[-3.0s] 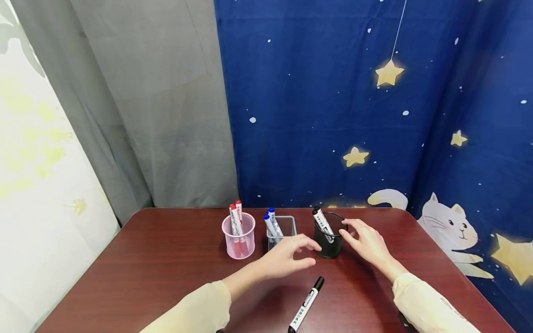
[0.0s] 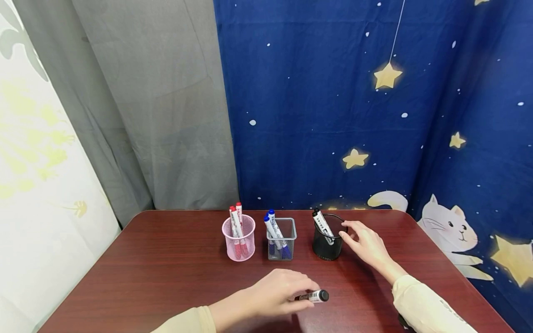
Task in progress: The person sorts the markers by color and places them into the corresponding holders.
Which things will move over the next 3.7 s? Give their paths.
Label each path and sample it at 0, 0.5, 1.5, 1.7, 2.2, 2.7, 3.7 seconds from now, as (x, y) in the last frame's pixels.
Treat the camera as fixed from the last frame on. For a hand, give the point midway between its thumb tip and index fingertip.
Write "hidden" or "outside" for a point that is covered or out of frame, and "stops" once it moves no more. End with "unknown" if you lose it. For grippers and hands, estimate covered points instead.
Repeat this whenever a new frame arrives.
white marker with black cap: (312, 296) (316, 278) (324, 245) (328, 232) (326, 216) (325, 210) (326, 231)
left hand: (312, 302) (316, 279) (323, 240) (325, 231) (325, 215) (325, 207) (324, 200)

